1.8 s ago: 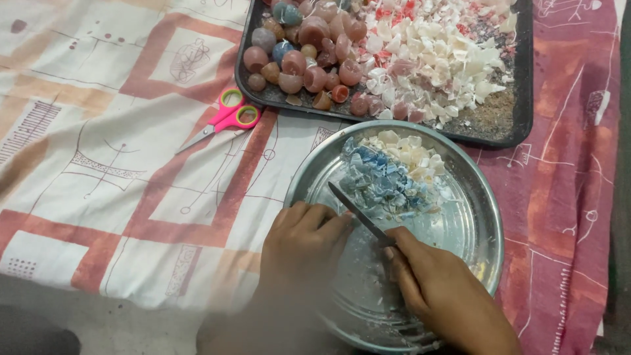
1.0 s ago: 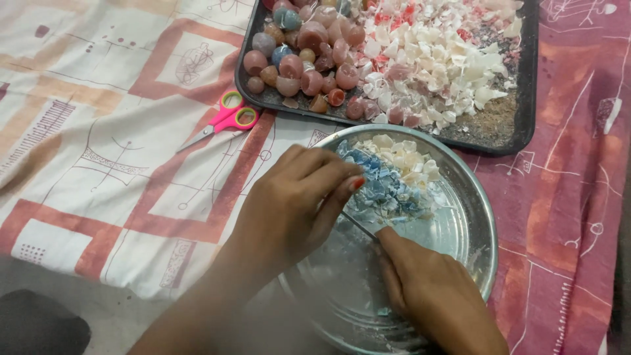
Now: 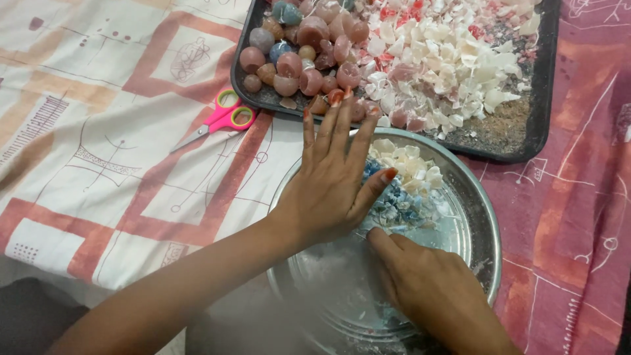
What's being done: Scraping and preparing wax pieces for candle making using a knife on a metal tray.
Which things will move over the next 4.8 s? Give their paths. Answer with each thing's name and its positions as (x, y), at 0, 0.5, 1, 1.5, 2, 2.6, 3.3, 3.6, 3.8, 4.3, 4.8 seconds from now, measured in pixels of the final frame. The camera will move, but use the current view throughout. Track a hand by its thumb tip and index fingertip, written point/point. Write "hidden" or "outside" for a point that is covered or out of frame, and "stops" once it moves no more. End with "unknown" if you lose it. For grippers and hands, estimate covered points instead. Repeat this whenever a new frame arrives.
knife with dark blade: (361, 235) (362, 234) (356, 221) (370, 218) (332, 221) (340, 230) hidden hidden hidden (343, 233) (344, 227)
left hand: (391, 175)/(369, 111) (385, 171)/(371, 118) (383, 162)/(371, 107) (339, 252)/(337, 203) (330, 236)/(320, 229) (330, 240)/(316, 231) (400, 191)/(393, 129) (397, 187)/(393, 126) (396, 185)/(394, 127) (392, 188)/(398, 136) (397, 194)/(400, 152)
right hand: (381, 266)/(377, 237) (377, 254)/(382, 240) (388, 249)/(386, 236) (395, 261)/(397, 230) (369, 290)/(347, 220) (360, 273)/(363, 244) (360, 277)/(363, 264) (362, 280)/(362, 255) (359, 273)/(360, 247) (357, 267)/(363, 250) (357, 259)/(355, 230)

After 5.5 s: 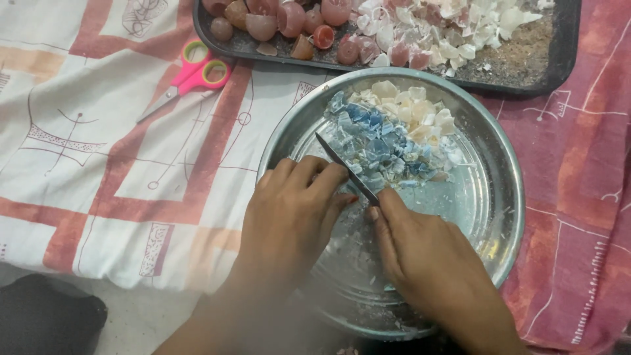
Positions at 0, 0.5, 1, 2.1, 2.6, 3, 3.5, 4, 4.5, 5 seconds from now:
knife with dark blade: (356, 180) (366, 181) (398, 172) (386, 186) (361, 218) (356, 209) (363, 218) (415, 183) (361, 219) (352, 207)
small grey-blue wax piece: (349, 192) (348, 179) (348, 178) hidden hidden hidden hidden hidden hidden hidden
teal wax candle piece: outside outside outside outside outside outside (293, 107) (342, 213) (339, 210) (336, 207)
left hand: (351, 199)/(342, 175) (334, 193)/(341, 174) (330, 186)/(338, 162) (300, 186)/(298, 158) (272, 33)/(263, 13) outside (295, 122)/(293, 86) (344, 233)/(344, 204) (331, 197)/(340, 159) (405, 137)/(380, 70)
right hand: (367, 215)/(382, 209) (378, 219)/(392, 214) (416, 218)/(423, 218) (423, 215)/(428, 214) (389, 241)/(398, 244) (382, 230)/(387, 233) (392, 242)/(394, 239) (437, 232)/(439, 227) (382, 252)/(388, 237) (388, 254)/(376, 215)

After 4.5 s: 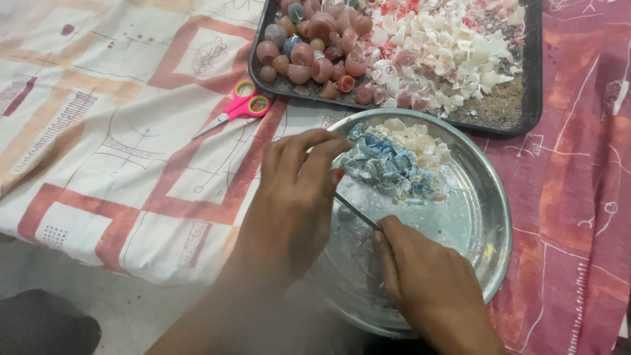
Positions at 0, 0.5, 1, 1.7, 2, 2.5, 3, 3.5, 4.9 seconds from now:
knife with dark blade: (361, 215) (354, 210) (360, 224) (349, 201) (359, 188) (371, 201) (361, 217) (362, 215) (380, 195)
left hand: (337, 177)/(345, 144) (396, 144)/(377, 99) (388, 156)/(378, 106) (385, 140)/(381, 95) (329, 172)/(327, 150) (336, 223)/(329, 215) (345, 218)/(330, 216) (371, 137)/(371, 102) (351, 175)/(352, 158)
right hand: (379, 241)/(384, 233) (385, 251)/(375, 217) (389, 261)/(370, 225) (384, 228)/(379, 218) (387, 228)/(389, 212) (389, 233)/(384, 204) (382, 256)/(382, 229) (386, 251)/(382, 220) (404, 236)/(402, 218)

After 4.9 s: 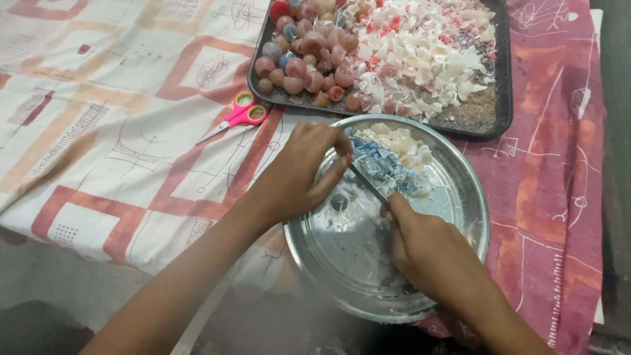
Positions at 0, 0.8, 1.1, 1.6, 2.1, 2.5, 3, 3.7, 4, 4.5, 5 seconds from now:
knife with dark blade: (372, 187) (349, 208) (346, 212) hidden hidden hidden (375, 195) (350, 215) (353, 223) stops
left hand: (345, 167)/(346, 153) (342, 214)/(328, 204) (337, 219)/(329, 210) (398, 166)/(382, 108) (397, 165)/(374, 112) (394, 155)/(373, 108) (333, 222)/(337, 198) (344, 227)/(327, 204) (350, 180)/(324, 160) (398, 154)/(381, 110) (400, 158)/(382, 113)
right hand: (393, 223)/(392, 208) (364, 238)/(372, 227) (370, 244)/(368, 226) (373, 253)/(364, 214) (380, 248)/(371, 227) (379, 240)/(372, 215) (391, 232)/(397, 216) (365, 249)/(370, 227) (367, 252)/(369, 233) stops

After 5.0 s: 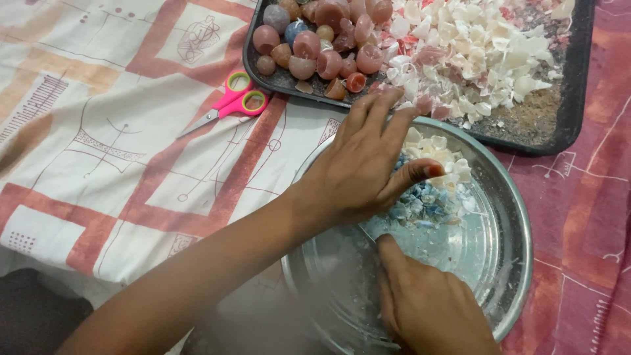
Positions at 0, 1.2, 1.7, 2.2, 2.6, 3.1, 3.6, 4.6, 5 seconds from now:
knife with dark blade: (368, 235) (360, 234) (361, 233) (401, 234) (420, 238) (381, 250) (390, 244) (371, 237) (365, 234)
teal wax candle piece: hidden hidden hidden (369, 242) (369, 240) hidden hidden (349, 232) (348, 226)
left hand: (438, 174)/(417, 105) (418, 166)/(411, 112) (354, 155)/(362, 126) (363, 260)/(354, 221) (379, 255)/(366, 237) (354, 244)/(341, 242) (333, 268)/(325, 261) (348, 241)/(346, 227) (348, 243)/(348, 226)
right hand: (381, 275)/(382, 244) (368, 261)/(377, 258) (383, 276)/(382, 261) (401, 276)/(411, 267) (427, 281)/(435, 268) (419, 306)/(409, 268) (412, 292)/(417, 271) (395, 289)/(402, 269) (390, 285)/(393, 260)

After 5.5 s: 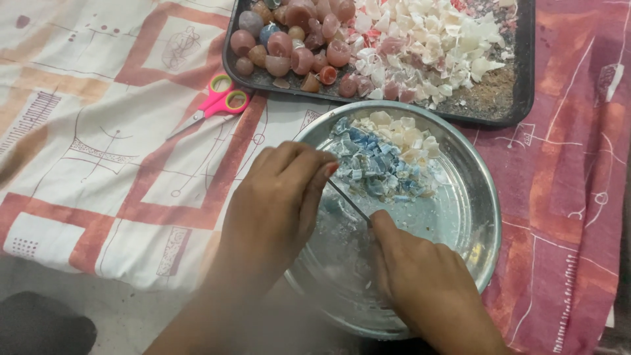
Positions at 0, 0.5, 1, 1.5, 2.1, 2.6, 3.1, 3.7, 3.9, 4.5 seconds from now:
knife with dark blade: (354, 205) (353, 214) (350, 214) (351, 216) (352, 199) (354, 199) (366, 202) stops
teal wax candle piece: (332, 205) (332, 205) (332, 205) (332, 205) (332, 205) (332, 205) (342, 200) (349, 201) (347, 198) (344, 197)
left hand: (327, 173)/(327, 165) (395, 145)/(390, 90) (393, 141)/(388, 87) (385, 140)/(381, 98) (383, 130)/(386, 88) (370, 115)/(378, 90) (353, 207)/(340, 192) (341, 212)/(347, 202) (322, 211)/(347, 191) (344, 209)/(344, 187)
right hand: (380, 247)/(381, 224) (381, 253)/(375, 225) (380, 252)/(375, 224) (381, 250)/(372, 229) (377, 231)/(377, 219) (381, 233)/(380, 219) (384, 241)/(390, 231) stops

